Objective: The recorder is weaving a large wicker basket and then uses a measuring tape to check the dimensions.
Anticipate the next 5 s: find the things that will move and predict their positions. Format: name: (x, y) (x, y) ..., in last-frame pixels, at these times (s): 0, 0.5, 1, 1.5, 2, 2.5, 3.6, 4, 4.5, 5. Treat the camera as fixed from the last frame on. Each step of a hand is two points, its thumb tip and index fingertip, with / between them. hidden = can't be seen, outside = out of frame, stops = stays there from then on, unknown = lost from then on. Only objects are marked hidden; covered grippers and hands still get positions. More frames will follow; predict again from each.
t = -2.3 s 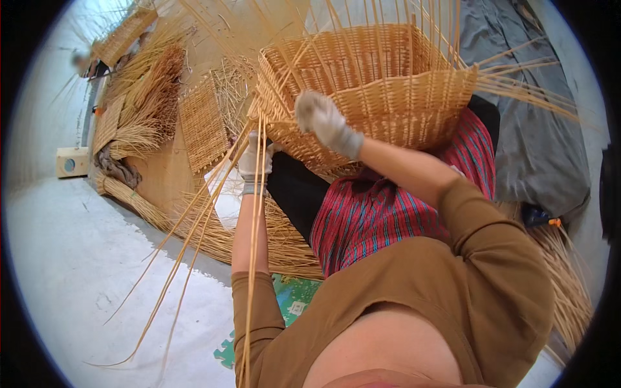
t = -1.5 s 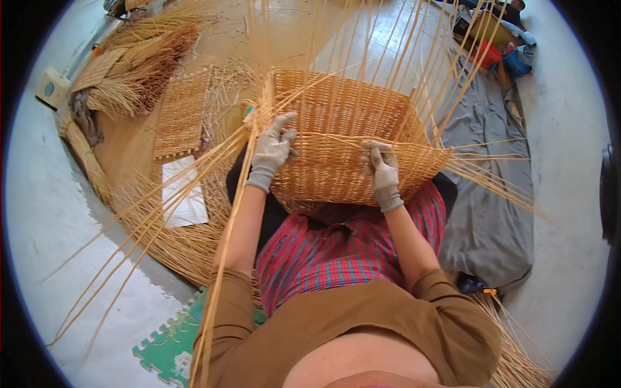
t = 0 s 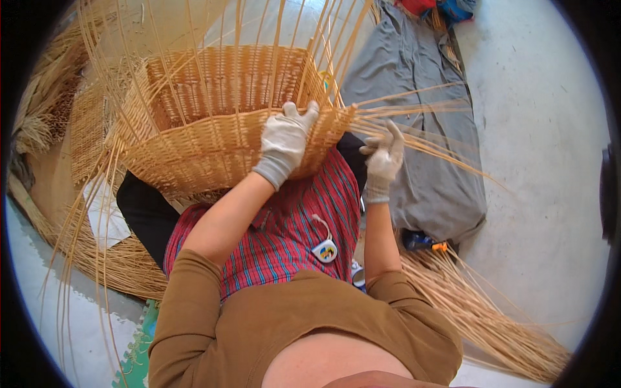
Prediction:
large rectangular wicker basket: (231, 118) (209, 129) (185, 124) (215, 122) (209, 119) (213, 121) (226, 119) (241, 118) (251, 118) (248, 112)
left hand: (296, 127)/(310, 105) (127, 165)/(120, 163) (144, 159)/(126, 125) (153, 128)/(149, 121) (151, 162)/(142, 156) (191, 118)/(186, 132) (232, 111)/(224, 99) (262, 123)/(289, 101) (317, 124)/(337, 104) (293, 90)/(298, 83)
right hand: (373, 137)/(379, 121) (178, 204)/(168, 197) (216, 158)/(208, 170) (123, 61)/(101, 45) (272, 120)/(269, 111) (214, 66)/(229, 26) (319, 109)/(323, 100) (375, 103)/(386, 88) (394, 109)/(397, 95) (335, 108)/(350, 91)

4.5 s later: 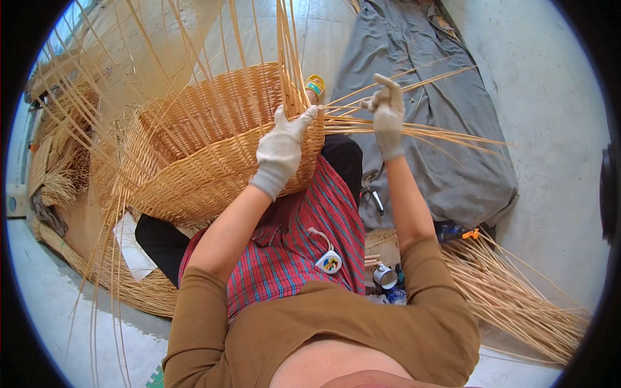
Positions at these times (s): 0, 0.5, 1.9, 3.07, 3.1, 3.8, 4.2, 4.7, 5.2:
large rectangular wicker basket: (228, 144) (227, 138) (222, 159) (210, 169) (211, 168) (215, 161) (224, 157) (218, 168) (209, 164)
left hand: (295, 132)/(310, 107) (255, 107)/(260, 98) (147, 215)/(133, 204) (148, 213)/(137, 202) (145, 215)/(133, 203) (160, 169)/(162, 161) (165, 172)/(165, 158) (161, 186)/(156, 178) (177, 154)/(185, 153)
right hand: (374, 95)/(373, 78) (311, 111)/(325, 88) (130, 146)/(176, 134) (190, 159)/(187, 165) (200, 156)/(196, 159) (219, 162)/(212, 152) (184, 164)/(180, 157) (178, 190)/(168, 164) (202, 171)/(196, 144)

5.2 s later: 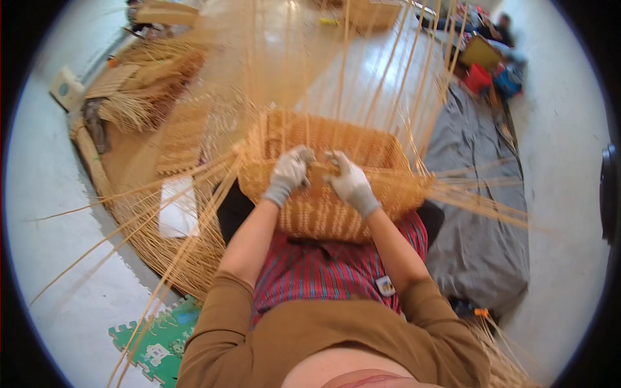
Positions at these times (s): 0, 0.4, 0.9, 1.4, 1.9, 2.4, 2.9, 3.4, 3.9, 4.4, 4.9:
large rectangular wicker basket: (330, 175) (335, 178) (335, 175) (350, 183) (339, 179) (312, 174) (320, 171) (318, 174) (318, 172) (321, 175) (335, 176)
left hand: (307, 154)/(313, 157) (325, 163)/(322, 168) (351, 189)/(361, 157) (388, 198)/(406, 173) (373, 203)/(381, 182) (243, 190)/(235, 179) (249, 173)/(254, 161) (250, 181)/(250, 160) (266, 180)/(263, 163) (262, 170)/(255, 161) (274, 192)/(271, 185)
right hand: (324, 177)/(329, 155) (353, 146)/(364, 128) (385, 167)/(387, 160) (425, 156)/(430, 143) (433, 197)/(438, 183) (246, 223)/(238, 217) (225, 220)/(229, 215) (229, 204)/(242, 207) (337, 165)/(327, 180) (302, 132)/(308, 110) (273, 153)/(274, 146)

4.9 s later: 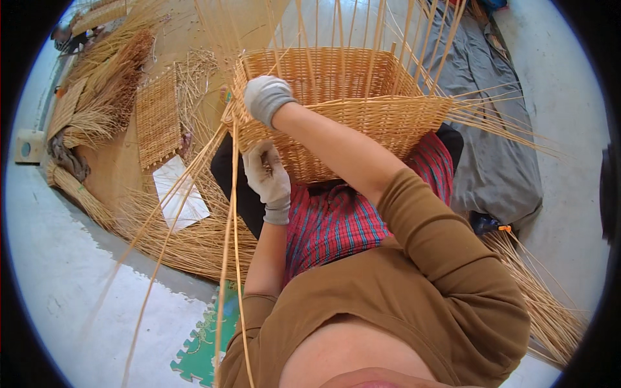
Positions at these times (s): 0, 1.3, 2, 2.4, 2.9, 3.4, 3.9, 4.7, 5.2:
large rectangular wicker basket: (335, 112) (334, 113) (342, 112) (343, 116) (340, 114) (346, 114) (345, 114) (328, 116) (322, 115)
left hand: (272, 151)/(265, 144) (278, 128)/(293, 111) (333, 100)/(336, 88) (341, 98)/(339, 98) (366, 94)/(363, 86) (377, 100)/(374, 87) (401, 98)/(404, 71) (224, 146)/(217, 145) (275, 161)/(268, 146)
right hand: (254, 106)/(251, 97) (307, 108)/(305, 110) (353, 124)/(347, 102) (361, 64)/(365, 38) (392, 100)/(403, 81) (390, 128)/(387, 121) (453, 104)/(454, 102) (314, 165)/(302, 160) (315, 108)/(304, 113)

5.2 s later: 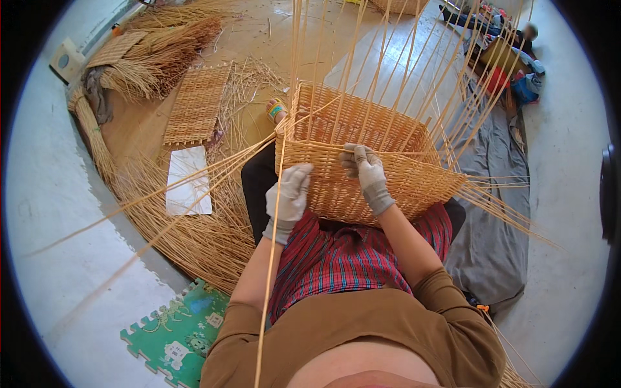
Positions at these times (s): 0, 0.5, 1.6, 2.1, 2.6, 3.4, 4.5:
large rectangular wicker basket: (364, 155) (369, 156) (376, 162) (372, 162) (357, 155) (364, 153) (381, 162)
left hand: (308, 179)/(309, 163) (317, 166)/(325, 133) (409, 181)/(430, 162) (322, 162)/(318, 154) (299, 147)/(281, 128) (293, 134)/(272, 125) (380, 170)/(400, 153)
right hand: (359, 148)/(347, 149) (386, 155)/(398, 135) (459, 146)/(465, 130) (444, 211)/(446, 200) (289, 207)/(281, 198) (387, 158)/(384, 150) (429, 172)/(444, 159)

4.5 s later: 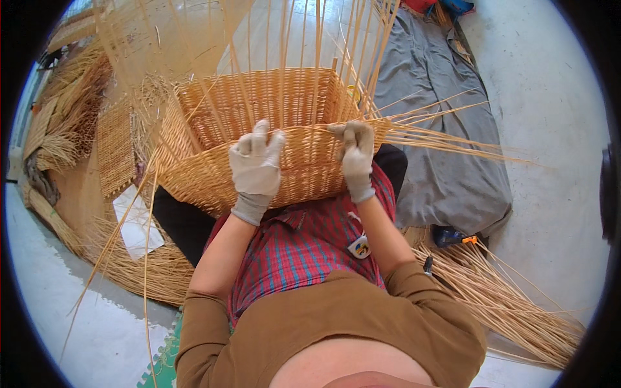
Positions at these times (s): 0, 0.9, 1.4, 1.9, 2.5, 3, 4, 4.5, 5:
large rectangular wicker basket: (270, 139) (260, 135) (268, 127) (246, 133) (247, 134) (263, 134) stops
left hand: (272, 147)/(286, 120) (297, 168)/(304, 153) (180, 179)/(166, 166) (178, 178)/(170, 162) (202, 177)/(191, 154) (200, 173)/(197, 145) (205, 158)/(207, 149) (196, 165)/(201, 147) (203, 155)/(204, 147)
right hand: (337, 124)/(351, 102) (356, 131)/(358, 118) (162, 109)/(197, 96) (172, 118)/(178, 97) (238, 125)/(231, 136) (241, 121)/(239, 95) (219, 170)/(216, 145) (213, 165)/(213, 147) (209, 149)/(217, 144)

